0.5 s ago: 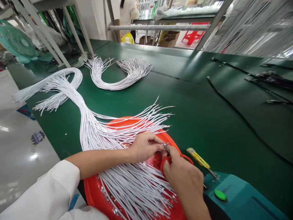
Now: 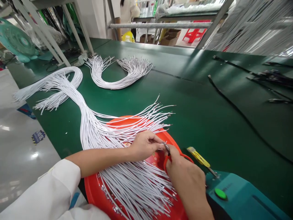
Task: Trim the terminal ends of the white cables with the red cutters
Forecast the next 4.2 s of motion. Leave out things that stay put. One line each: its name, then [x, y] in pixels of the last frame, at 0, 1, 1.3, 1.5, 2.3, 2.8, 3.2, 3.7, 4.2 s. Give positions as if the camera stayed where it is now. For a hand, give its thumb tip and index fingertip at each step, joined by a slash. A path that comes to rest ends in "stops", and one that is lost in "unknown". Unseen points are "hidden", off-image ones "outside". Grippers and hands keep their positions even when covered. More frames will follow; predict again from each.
red-handled cutters: [168, 155] [183, 161] [166, 159] [166, 159] [180, 160] [179, 160] [184, 160] [184, 160] [165, 159]
left hand: [165, 147]/[163, 146] [167, 147]/[168, 147] [166, 146]/[168, 146] [165, 148]/[168, 148] [165, 144]/[167, 144] [163, 147]/[165, 152] [164, 147]/[165, 149] [164, 146]/[165, 148] [164, 145]/[167, 148]
right hand: [171, 154]/[169, 147] [173, 147]/[176, 147] [160, 150]/[162, 152] [160, 151]/[163, 153] [170, 145]/[175, 143] [168, 147]/[173, 145] [173, 145]/[178, 144] [174, 146]/[179, 146] [159, 150]/[160, 153]

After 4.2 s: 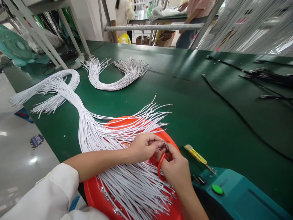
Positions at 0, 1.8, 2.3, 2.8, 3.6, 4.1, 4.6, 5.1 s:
red-handled cutters: [163, 158] hidden hidden [190, 160] [195, 157] [186, 160] [182, 161] [179, 159]
single white cable: [158, 142] hidden hidden [145, 109] hidden hidden hidden hidden
single white cable: hidden hidden hidden hidden [162, 163] [160, 144] [158, 147] [156, 146]

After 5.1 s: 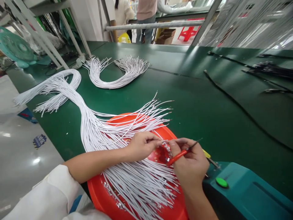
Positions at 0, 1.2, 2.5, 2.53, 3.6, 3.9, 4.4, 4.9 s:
red-handled cutters: [182, 153] [163, 155] [180, 152] [181, 152] [175, 152] [176, 152] [177, 151] [174, 151]
right hand: [169, 140]/[175, 142] [155, 147]/[157, 151] [167, 141]/[170, 140] [168, 141]/[173, 140] [165, 142]/[170, 143] [165, 143]/[171, 144] [165, 140]/[171, 140] [161, 142]/[168, 140]

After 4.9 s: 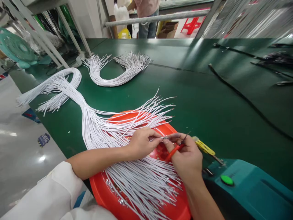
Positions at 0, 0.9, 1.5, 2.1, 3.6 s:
red-handled cutters: [177, 148] [178, 148] [198, 150] [215, 153] [179, 151]
single white cable: [158, 139] [160, 140] [147, 115] hidden hidden
single white cable: hidden hidden hidden [167, 158] [161, 137]
left hand: [162, 139]/[161, 140] [163, 141]/[163, 143] [149, 117]/[149, 113] [168, 163]/[165, 158] [163, 138]/[167, 139]
right hand: [163, 139]/[171, 138] [168, 138]/[172, 138] [185, 136]/[192, 136] [197, 136]/[209, 138] [171, 140]/[175, 139]

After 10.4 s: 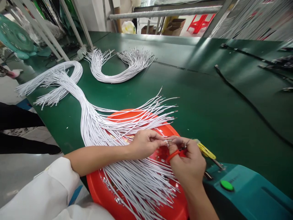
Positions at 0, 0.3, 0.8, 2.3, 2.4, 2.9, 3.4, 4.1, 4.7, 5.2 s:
red-handled cutters: [176, 153] [179, 151] [184, 151] [202, 150] [204, 149] [204, 150] [205, 149] [211, 150] [204, 152] [190, 150]
bunch of white cables: [118, 121] [118, 121] [118, 121] [118, 121] [118, 121] [117, 120] [117, 113] [119, 116] stops
single white cable: [162, 141] [161, 141] [163, 143] [155, 66] [154, 81] hidden hidden hidden hidden hidden
single white cable: hidden hidden hidden hidden hidden hidden hidden [169, 153] [175, 136] [171, 140]
left hand: [166, 143]/[165, 143] [167, 145]/[167, 148] [164, 143]/[166, 145] [158, 68]/[162, 62] [162, 89]/[160, 73] [136, 131]/[148, 119] [127, 111]/[138, 97] [168, 158]/[163, 152] [176, 138]/[177, 141] [169, 141]/[173, 145]
right hand: [171, 143]/[172, 141] [169, 140]/[173, 139] [171, 138]/[177, 138] [192, 136]/[196, 138] [195, 136]/[198, 138] [196, 135]/[200, 138] [195, 136]/[200, 138] [201, 135]/[204, 138] [188, 138]/[197, 138] [180, 139]/[187, 140]

